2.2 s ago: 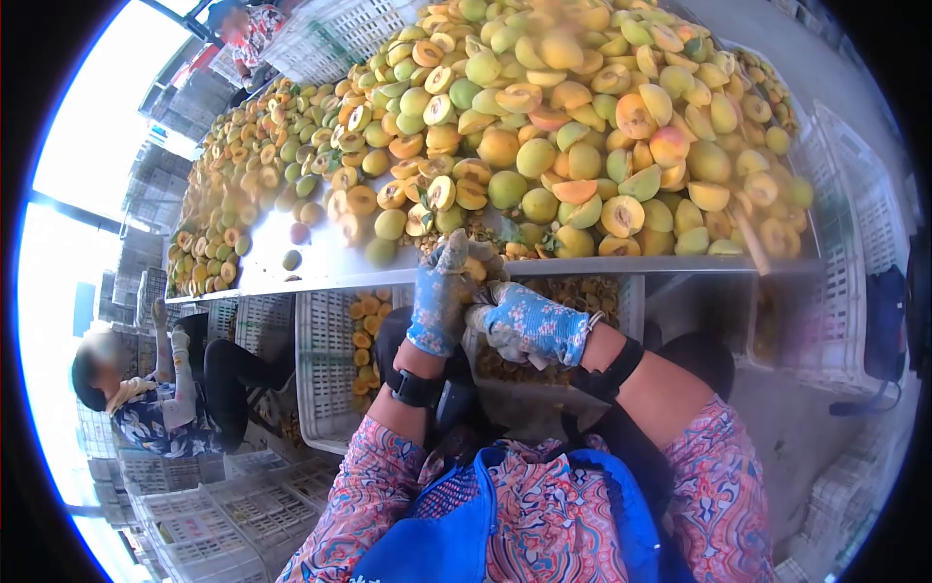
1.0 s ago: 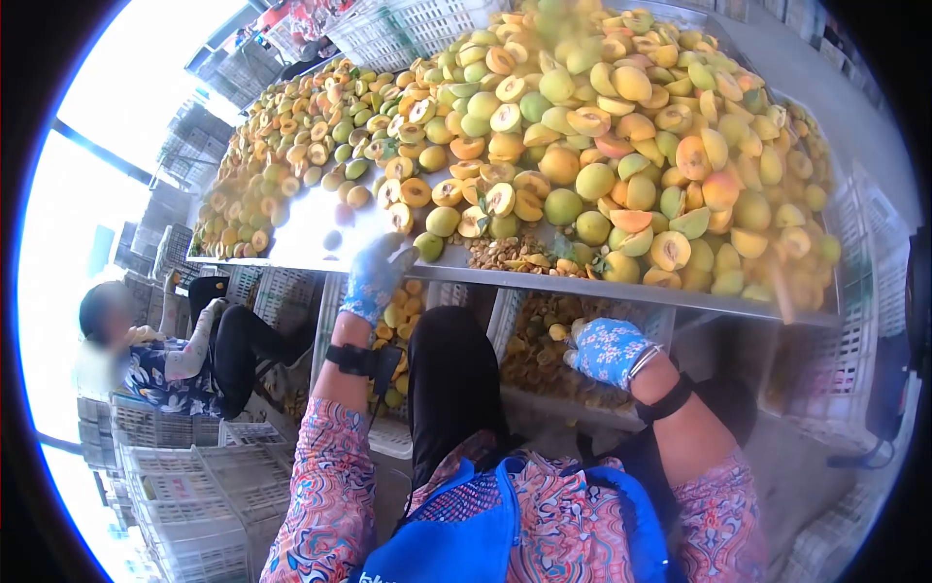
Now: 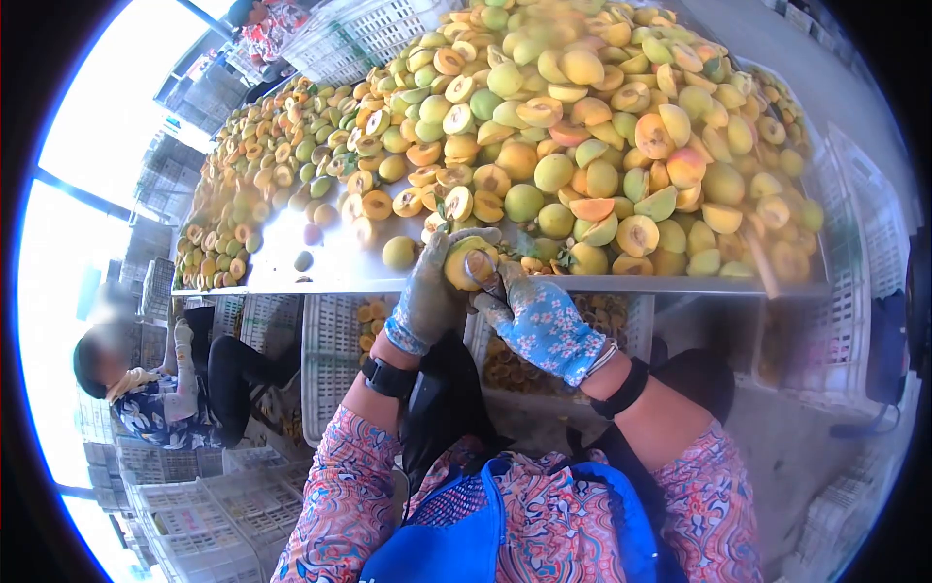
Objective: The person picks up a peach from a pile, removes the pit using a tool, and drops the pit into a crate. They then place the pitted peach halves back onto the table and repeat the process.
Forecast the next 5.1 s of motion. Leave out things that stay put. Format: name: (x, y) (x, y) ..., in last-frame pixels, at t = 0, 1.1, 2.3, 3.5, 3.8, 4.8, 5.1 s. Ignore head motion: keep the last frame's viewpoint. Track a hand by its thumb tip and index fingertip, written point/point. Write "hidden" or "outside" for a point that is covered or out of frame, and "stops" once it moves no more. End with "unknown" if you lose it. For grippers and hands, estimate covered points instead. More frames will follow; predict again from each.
metal pitting tool: (485, 277) (494, 295) (503, 294) (500, 294) (476, 276) (500, 279) (507, 280)
yellow-green peach half: (470, 264) (481, 274) (494, 268) hidden hidden hidden hidden
green-skinned peach half: (399, 252) (399, 252) (399, 252) (397, 238) (438, 258) (490, 275) (508, 258)
left hand: (454, 237)/(489, 234) (464, 243)/(488, 248) (471, 240)/(509, 251) (403, 239)/(398, 226) (409, 226)/(448, 218) (465, 250)/(498, 247) (484, 220)/(514, 224)
right hand: (479, 304)/(501, 282) (481, 314)/(488, 305) (494, 310)/(506, 330) (508, 326)/(519, 298) (476, 302)/(488, 280) (484, 306)/(489, 339) (502, 306)/(507, 328)

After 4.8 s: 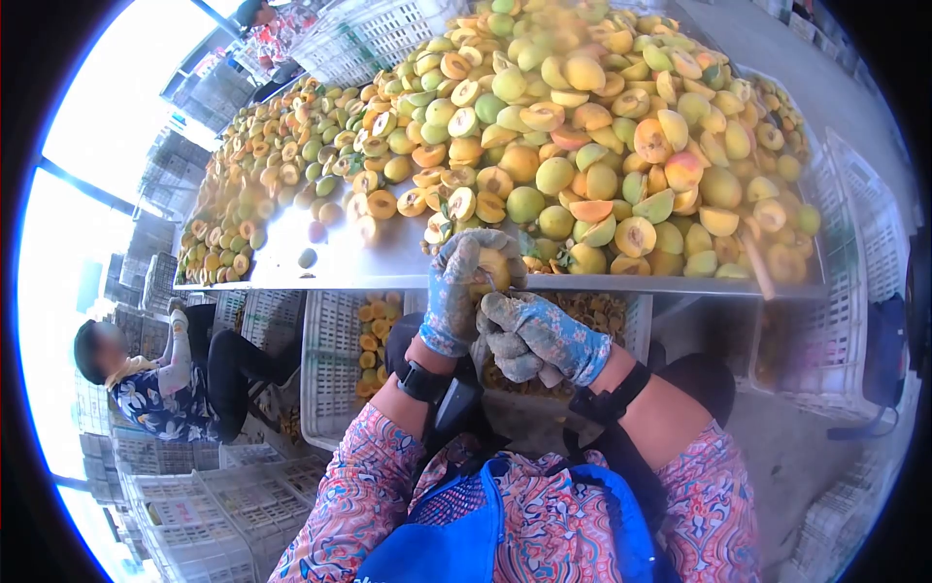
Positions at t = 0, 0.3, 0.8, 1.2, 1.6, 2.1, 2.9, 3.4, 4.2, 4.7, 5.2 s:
metal pitting tool: (500, 273) (507, 274) (548, 330) (497, 313) (469, 269) (480, 285) hidden hidden (536, 338) (494, 309) (487, 294)
green-skinned peach half: (491, 270) (509, 255) hidden hidden hidden hidden hidden hidden hidden hidden hidden
yellow-orange peach half: (367, 229) (367, 229) (367, 229) (373, 226) (425, 249) (464, 278) (478, 268) (489, 272) hidden hidden hidden
orange peach half: (382, 204) (382, 204) (382, 204) (382, 204) (382, 204) (382, 204) (382, 204) (382, 204) (382, 204) (383, 226) (471, 276)
left hand: (467, 243)/(499, 242) (486, 216)/(515, 222) (374, 290)/(374, 286) (386, 235)/(362, 207) (420, 233)/(426, 223) (434, 255)/(463, 238) (462, 259)/(479, 238) (468, 261)/(494, 242) (350, 301)/(354, 293) (396, 230)/(388, 207) (458, 243)/(484, 240)
right hand: (484, 299)/(489, 331) (501, 299)/(506, 321) (550, 351)/(560, 326) (497, 331)/(508, 309) (458, 301)/(479, 283) (481, 306)/(499, 280) (479, 304)/(483, 325) (493, 304)/(497, 332) (542, 362)/(553, 336) (501, 337)/(513, 315) (480, 312)/(496, 288)

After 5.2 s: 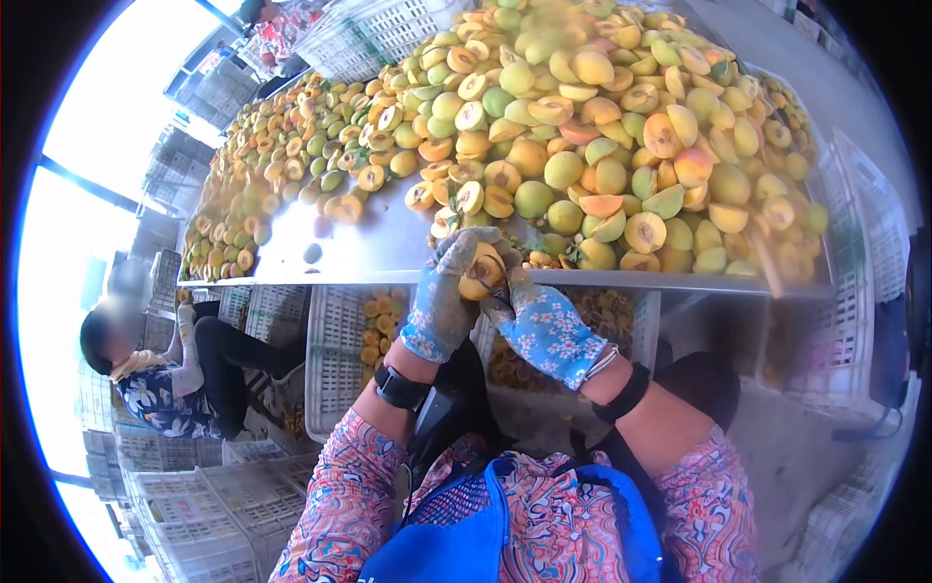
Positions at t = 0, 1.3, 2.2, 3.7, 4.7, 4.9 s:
metal pitting tool: (495, 290) (532, 297) (524, 305) hidden hidden hidden
orange peach half: (482, 271) (515, 267) hidden hidden hidden hidden
pale yellow peach half: (444, 223) (444, 223) (434, 221) (519, 281) hidden hidden
left hand: (467, 238)/(493, 234) (477, 232)/(510, 234) (445, 220)/(439, 211) (488, 247)/(523, 256) (387, 283)/(379, 262) (448, 229)/(438, 192)
right hand: (488, 308)/(505, 284) (526, 320)/(534, 344) (518, 331)/(529, 310) (512, 312)/(519, 342) (569, 368)/(579, 350) (546, 362)/(559, 336)

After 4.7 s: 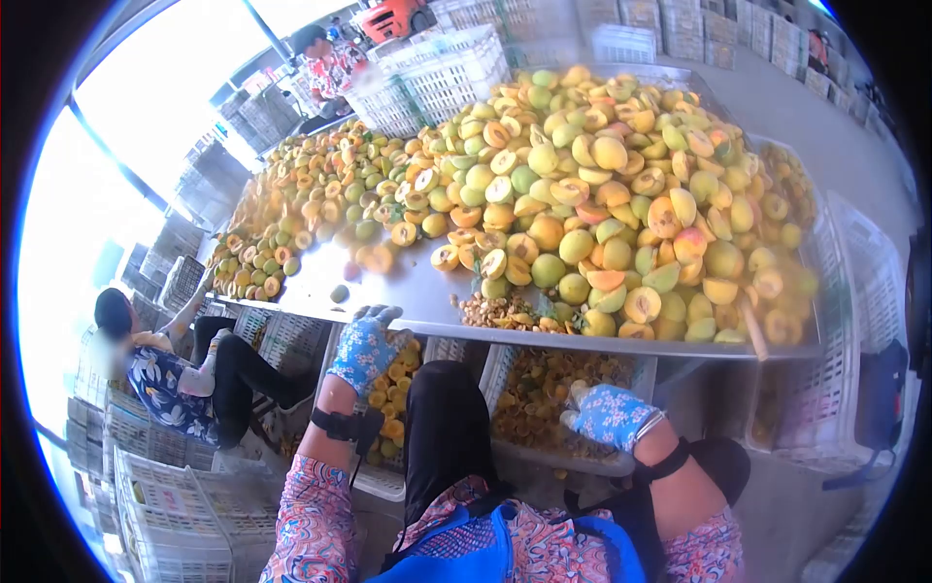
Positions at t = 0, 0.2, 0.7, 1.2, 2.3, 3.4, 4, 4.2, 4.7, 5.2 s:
metal pitting tool: hidden hidden (569, 316) (550, 318) (609, 312) (529, 338) (528, 352) stops
golden peach half: hidden (441, 258) (487, 291) (554, 339) (574, 314) (520, 328) (523, 330) (529, 327) (524, 326) (533, 326)
left hand: (412, 329)/(407, 310) (471, 290)/(466, 256) (514, 296)/(512, 265) (535, 357)/(549, 330) (516, 365)/(524, 349) (511, 304)/(532, 305) (508, 311)/(531, 302) (515, 310)/(532, 302) (515, 320)/(526, 300) (515, 318)/(541, 301)
right hand: (565, 418)/(576, 405) (545, 411)/(559, 391) (548, 344)/(552, 343) (564, 331)/(557, 336) (581, 323)/(583, 321) (524, 362)/(541, 344) (522, 369)/(536, 358) (522, 368)/(528, 362) (514, 373)/(517, 379) (529, 364)/(526, 388)

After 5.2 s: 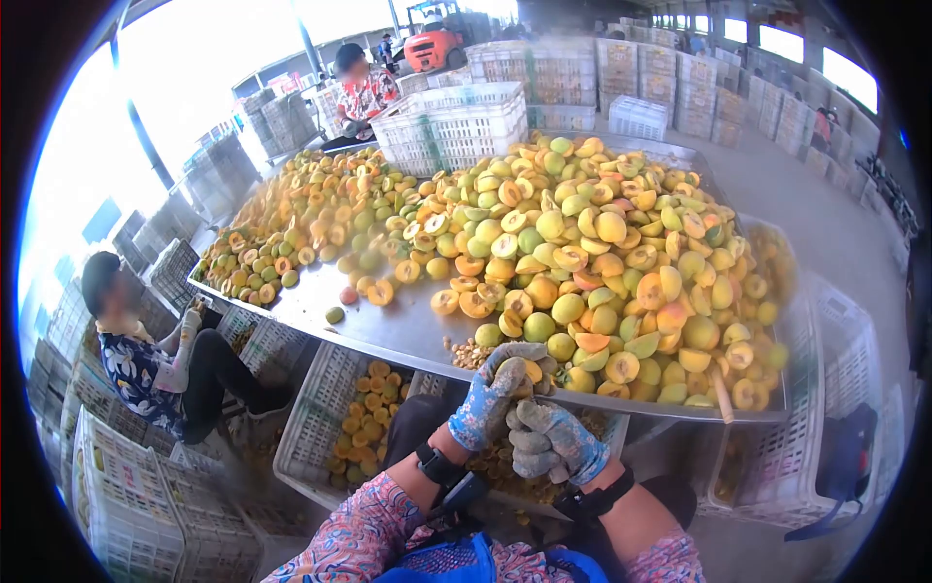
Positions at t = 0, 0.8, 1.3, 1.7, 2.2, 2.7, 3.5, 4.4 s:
metal pitting tool: (530, 398) (522, 435) (511, 398) (511, 369) (501, 371) (499, 384) (513, 378) (519, 400)
orange peach half: (446, 302) (446, 302) (448, 314) (492, 367) (493, 358) (490, 360) (509, 367) hidden
left hand: (516, 364)/(538, 353) (384, 364)/(380, 351) (456, 323)/(446, 304) (498, 341)/(507, 338) (488, 334)/(505, 333) (484, 342)/(499, 333) (496, 355)/(522, 351) (481, 312)/(469, 287)
right hand: (524, 405)/(519, 426) (523, 455)/(534, 438) (504, 419)/(511, 409) (495, 386)/(501, 379) (493, 392)/(510, 383) (492, 397)/(506, 384) (503, 395)/(508, 412) (519, 422)/(529, 406)

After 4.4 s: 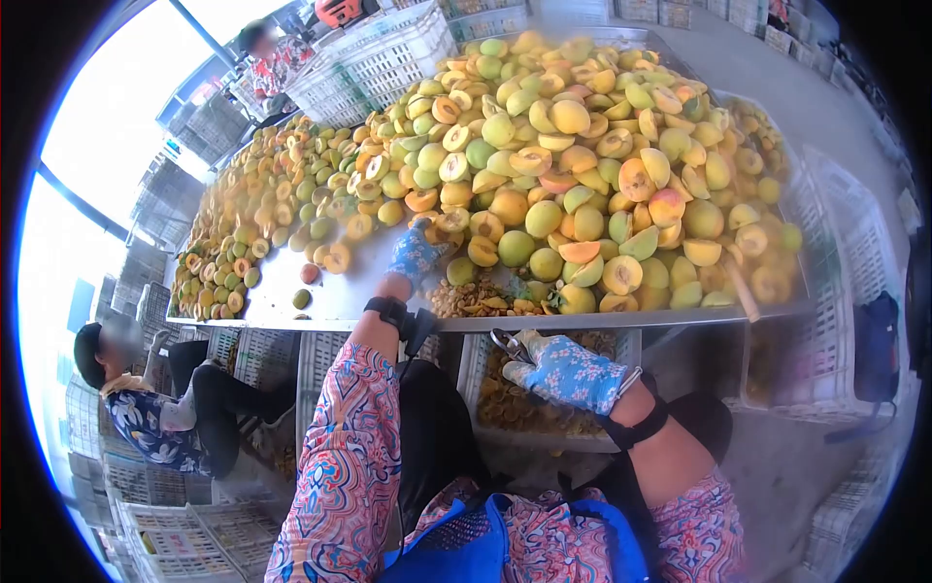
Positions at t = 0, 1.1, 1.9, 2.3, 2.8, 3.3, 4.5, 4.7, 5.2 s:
metal pitting tool: (508, 344) (491, 337) (516, 363) (529, 377) (530, 345) (548, 286) (519, 351) (535, 323) (512, 357)
large orange peach half: (433, 229) (478, 323) (481, 314) (404, 346) hidden hidden hidden hidden hidden
yellow peach half: hidden hidden hidden (481, 291) (484, 256) (497, 300) (498, 347) (502, 348) (491, 343)
left hand: (446, 247)/(427, 223) (476, 293)/(493, 285) (476, 314)/(492, 278) (399, 325)/(420, 305) (485, 282)/(471, 265) (512, 301)/(510, 280) (483, 316)/(506, 317) (489, 320)/(509, 320) (471, 314)/(498, 316)
right hand: (513, 373)/(523, 346) (488, 352)/(505, 342) (493, 348)/(503, 374) (537, 399)/(549, 387) (534, 371)/(542, 347) (533, 322)/(538, 316) (520, 372)/(530, 365) (525, 355)/(531, 348) (509, 376)/(524, 354)

